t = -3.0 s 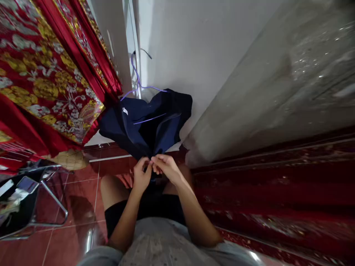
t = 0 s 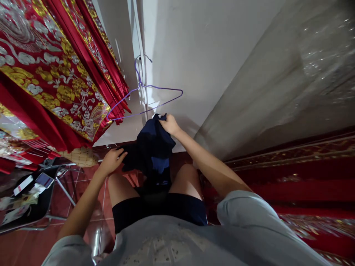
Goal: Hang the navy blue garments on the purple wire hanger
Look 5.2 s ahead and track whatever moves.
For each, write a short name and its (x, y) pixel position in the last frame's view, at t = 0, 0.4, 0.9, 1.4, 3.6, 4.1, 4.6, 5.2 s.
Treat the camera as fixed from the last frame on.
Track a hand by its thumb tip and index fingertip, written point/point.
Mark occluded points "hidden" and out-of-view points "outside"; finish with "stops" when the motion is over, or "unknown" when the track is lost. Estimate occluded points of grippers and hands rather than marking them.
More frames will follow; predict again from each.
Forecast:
navy blue zip-up shirt: (151, 148) (151, 145) (148, 143) (149, 142) (161, 124) (147, 179) (155, 126) (142, 120)
purple wire hanger: (142, 89) (142, 89) (142, 89) (149, 89) (118, 91) (148, 126) (157, 60) (144, 68)
left hand: (126, 153)/(124, 157) (127, 145)/(118, 153) (120, 147)/(116, 153) (114, 129)/(111, 137) (120, 103)/(120, 103) (166, 124)/(153, 128) unknown
right hand: (159, 119)/(158, 121) (156, 116)/(159, 121) (153, 114)/(150, 113) (168, 117)/(177, 122) (213, 84)/(171, 105) (144, 141)/(148, 114) (162, 102)/(178, 67) (152, 110)/(161, 72)

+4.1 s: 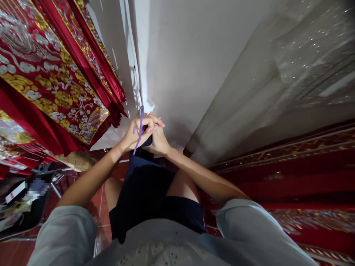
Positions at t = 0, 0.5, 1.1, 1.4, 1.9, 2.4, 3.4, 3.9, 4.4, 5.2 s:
navy blue zip-up shirt: (143, 181) (150, 130) (138, 124) (138, 134) (138, 134) (152, 128) (152, 139) (146, 130) (152, 131) (154, 147)
purple wire hanger: (141, 129) (150, 70) (138, 77) (141, 94) stops
right hand: (140, 144)/(143, 119) (156, 107)/(170, 75) (147, 114)/(155, 80) (147, 130)/(153, 117) (152, 147)/(155, 151) (145, 153)/(149, 157) (147, 103)/(151, 113) (149, 130)/(151, 134) (146, 136)/(149, 141) (146, 108)/(140, 107)

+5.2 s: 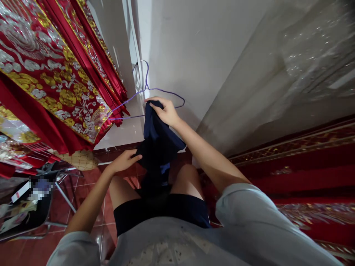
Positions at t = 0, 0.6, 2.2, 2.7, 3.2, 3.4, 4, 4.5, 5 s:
navy blue zip-up shirt: (158, 144) (150, 146) (160, 134) (152, 131) (132, 167) (135, 153) (155, 135) (152, 134) (155, 126)
purple wire hanger: (147, 91) (147, 91) (147, 91) (129, 90) (125, 141) (112, 117) (143, 88) (141, 92) (141, 92)
left hand: (143, 155)/(141, 159) (117, 144)/(115, 147) (117, 112)/(118, 112) (131, 96)/(138, 91) (124, 145)/(119, 156) (110, 120)/(111, 119) (144, 135)/(148, 125) (148, 147)/(148, 146) (159, 153)/(159, 153)
right hand: (149, 105)/(144, 104) (166, 117)/(174, 121) (194, 93)/(178, 107) (168, 129)/(160, 121) (156, 135)/(154, 127) (165, 119)/(167, 127) (204, 97)/(198, 99) (199, 104)/(191, 107) (160, 150)/(161, 149)

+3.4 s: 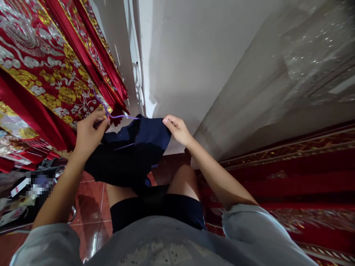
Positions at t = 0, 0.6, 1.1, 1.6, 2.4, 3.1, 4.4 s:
navy blue zip-up shirt: (132, 151) (153, 135) (151, 134) (153, 126) (150, 128) (149, 126) (146, 121)
purple wire hanger: (110, 116) (142, 88) (140, 91) stops
left hand: (108, 119)/(109, 117) (142, 135)/(146, 124) (146, 146)/(146, 146) (157, 153)/(157, 153) (149, 153)/(149, 147) (150, 152)/(151, 148) (109, 129)/(110, 135)
right hand: (163, 119)/(165, 128) (203, 98)/(197, 100) (198, 105)/(190, 108) (158, 150)/(159, 149) (152, 151)/(152, 152) (148, 127)/(149, 133) (149, 129)/(151, 134)

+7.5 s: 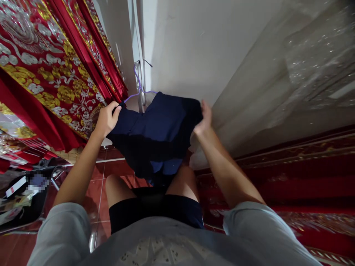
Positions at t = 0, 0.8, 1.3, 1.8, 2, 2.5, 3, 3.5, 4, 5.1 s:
navy blue zip-up shirt: (155, 134) (151, 169) (133, 165) (144, 120) (144, 117) (148, 118) (140, 134) (145, 132) (143, 131) (150, 126)
purple wire hanger: (140, 92) (126, 120) (144, 123) (153, 62) (144, 64) (165, 66) (142, 85) (148, 87) stops
left hand: (120, 108)/(121, 111) (136, 121)/(124, 127) (154, 129)/(154, 122) unknown

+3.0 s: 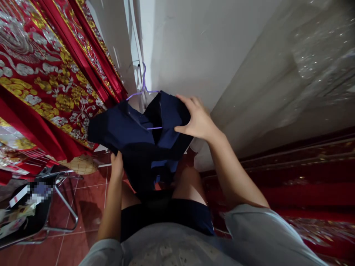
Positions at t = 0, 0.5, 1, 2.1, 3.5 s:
navy blue zip-up shirt: (143, 139) (148, 136) (145, 136) (153, 130) (155, 131)
left hand: (123, 146)/(123, 146) (141, 163)/(142, 157) (129, 155)/(122, 152) (154, 158)/(151, 157) (161, 153)/(164, 152)
right hand: (171, 125)/(175, 96) (155, 147)/(157, 152) (156, 154)/(158, 162) (152, 139)/(157, 146) (158, 92)/(157, 103)

